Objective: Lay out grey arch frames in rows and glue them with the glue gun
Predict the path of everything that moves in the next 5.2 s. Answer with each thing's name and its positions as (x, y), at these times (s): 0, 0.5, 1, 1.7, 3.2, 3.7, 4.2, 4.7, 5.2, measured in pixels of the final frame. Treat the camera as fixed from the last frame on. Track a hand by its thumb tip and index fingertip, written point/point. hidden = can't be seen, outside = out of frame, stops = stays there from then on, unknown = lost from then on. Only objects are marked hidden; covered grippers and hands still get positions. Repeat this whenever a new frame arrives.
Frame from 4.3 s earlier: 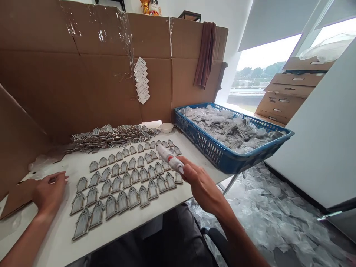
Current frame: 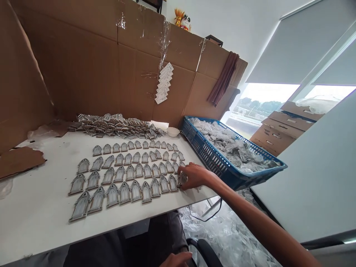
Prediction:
stack of grey arch frames: (182, 179) (175, 180) (174, 179) (165, 182) (125, 118) hidden hidden hidden hidden
stack of grey arch frames: (146, 192) (146, 192) (146, 192) (146, 192) (146, 192) (146, 192) (148, 196) (138, 191) (137, 193)
right hand: (182, 191)/(177, 174) (178, 192)/(170, 176) (173, 192)/(166, 177) (166, 195)/(158, 179) (122, 123)/(121, 117) (129, 126)/(129, 116) (148, 218)/(145, 190) (137, 203)/(134, 181) (136, 207)/(130, 185)

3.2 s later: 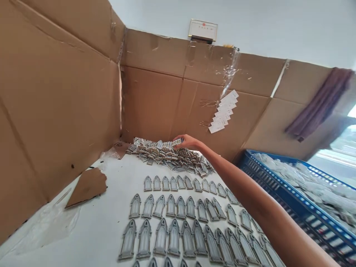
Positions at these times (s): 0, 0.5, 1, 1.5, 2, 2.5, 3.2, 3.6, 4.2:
right hand: (174, 149)/(173, 142) (185, 156)/(183, 142) outside outside/(198, 256) outside/(191, 261) outside/(177, 264) outside outside outside

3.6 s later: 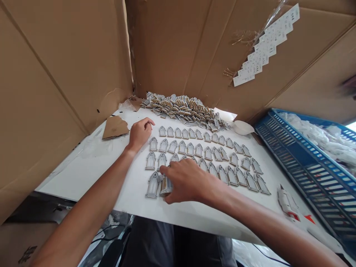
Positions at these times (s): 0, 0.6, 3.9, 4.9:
stack of grey arch frames: (166, 185) (149, 188) hidden hidden
stack of grey arch frames: (262, 185) (262, 185) (241, 166) (236, 166)
right hand: (167, 198)/(165, 176) (150, 203)/(147, 178) (243, 181)/(230, 160) (236, 180)/(226, 161)

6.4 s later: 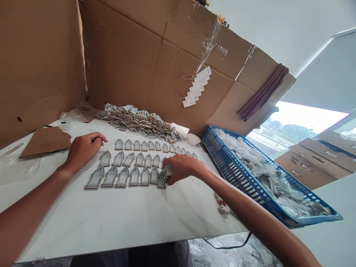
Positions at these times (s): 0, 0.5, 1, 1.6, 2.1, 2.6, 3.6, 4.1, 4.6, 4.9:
stack of grey arch frames: (166, 174) (160, 178) (141, 110) (139, 112) hidden hidden hidden hidden hidden hidden
stack of grey arch frames: (154, 176) (154, 176) (154, 176) (154, 176) (153, 177) (153, 177) (144, 179) (135, 179) (132, 175) (137, 178)
left hand: (98, 140)/(106, 142) (96, 142)/(104, 145) (101, 145)/(108, 150) (102, 146)/(109, 151) (101, 144)/(109, 148) (99, 146)/(107, 150) (100, 146)/(108, 150) stops
right hand: (168, 186)/(163, 170) (162, 194)/(156, 175) (135, 117)/(137, 109) (134, 118)/(137, 107) (151, 187)/(149, 168) (153, 192)/(149, 173) (141, 192)/(138, 173) (132, 194)/(129, 174) (130, 189)/(125, 172) (136, 192)/(127, 175)

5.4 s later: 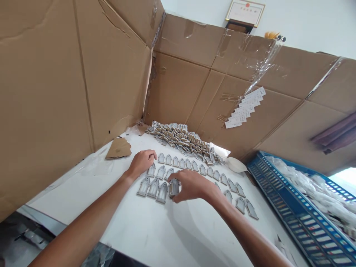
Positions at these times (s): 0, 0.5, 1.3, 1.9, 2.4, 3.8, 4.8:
stack of grey arch frames: (174, 188) (162, 190) (152, 185) (143, 185) (141, 197) (149, 128) hidden
left hand: (150, 156)/(155, 161) (150, 156)/(155, 161) (150, 157)/(156, 161) (146, 153)/(151, 156) (145, 151)/(149, 153) (149, 157)/(152, 161) (140, 149)/(144, 151)
right hand: (174, 203)/(166, 183) (162, 207)/(161, 186) (150, 202)/(151, 184) (142, 200)/(141, 181) (144, 211)/(137, 191) (150, 132)/(149, 126) (157, 175)/(158, 161)

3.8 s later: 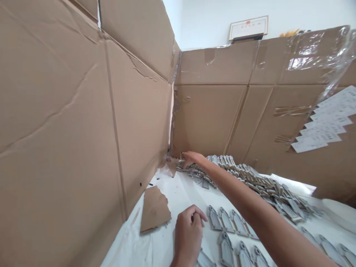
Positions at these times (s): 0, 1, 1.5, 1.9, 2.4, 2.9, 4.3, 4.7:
stack of grey arch frames: (226, 250) (226, 241) (240, 247) (239, 245) (260, 254) (281, 266) (293, 254) (293, 261)
left hand: (197, 216)/(204, 222) (186, 208)/(191, 207) (188, 206)/(193, 207) (189, 208)/(192, 205) (189, 208)/(192, 204) (188, 208)/(191, 204) stops
right hand: (185, 169)/(182, 160) (228, 266)/(216, 226) outside/(227, 229) outside/(230, 234) outside/(244, 240) outside/(267, 252) outside/(276, 242) outside/(280, 254)

